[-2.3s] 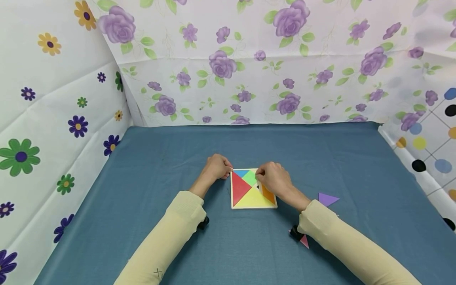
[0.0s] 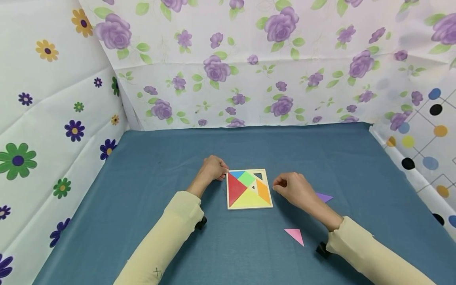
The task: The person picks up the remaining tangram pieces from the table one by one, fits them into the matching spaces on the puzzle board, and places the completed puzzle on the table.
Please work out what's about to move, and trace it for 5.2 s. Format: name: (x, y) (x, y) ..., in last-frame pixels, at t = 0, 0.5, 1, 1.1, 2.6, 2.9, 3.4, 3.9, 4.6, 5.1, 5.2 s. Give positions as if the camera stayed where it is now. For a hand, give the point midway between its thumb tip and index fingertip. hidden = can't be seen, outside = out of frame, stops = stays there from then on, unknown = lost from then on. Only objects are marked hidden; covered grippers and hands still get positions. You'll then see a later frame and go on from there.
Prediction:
pink triangle tangram piece: (295, 234) (295, 234) (295, 234) (295, 234) (295, 233) (295, 233) (294, 232) (295, 229) (296, 222) (294, 218) (294, 217)
right hand: (270, 186) (278, 197) (284, 215) (285, 217) (289, 233) (289, 233) (289, 234) (291, 230) (290, 221) (288, 217) (288, 216)

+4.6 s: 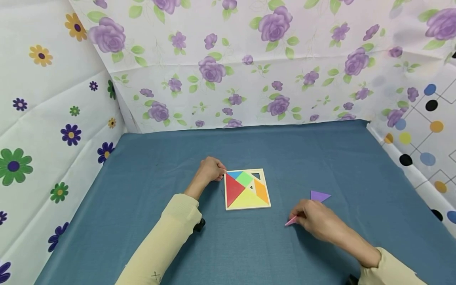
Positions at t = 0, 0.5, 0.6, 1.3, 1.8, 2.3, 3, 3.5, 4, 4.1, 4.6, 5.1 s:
pink triangle tangram piece: (292, 221) (291, 217) (291, 216) (289, 211) (285, 206) (285, 199) (284, 192) (282, 191) (283, 191) (282, 191) (279, 190) (274, 184)
right hand: (287, 220) (285, 216) (285, 216) (283, 207) (280, 205) (280, 198) (278, 189) (278, 189) (277, 187) (277, 187) (274, 189) (268, 183)

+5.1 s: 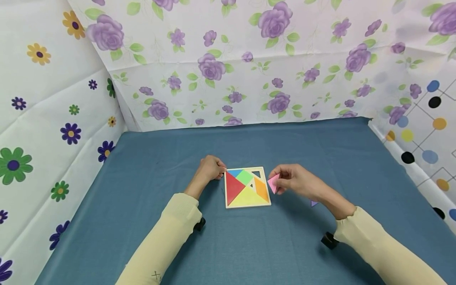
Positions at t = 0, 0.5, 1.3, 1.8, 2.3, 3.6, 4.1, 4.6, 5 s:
pink triangle tangram piece: (274, 183) (270, 179) (262, 175) (260, 174) (260, 175) (254, 178) stops
right hand: (268, 181) (264, 175) (256, 171) (257, 168) (256, 169) (253, 170) stops

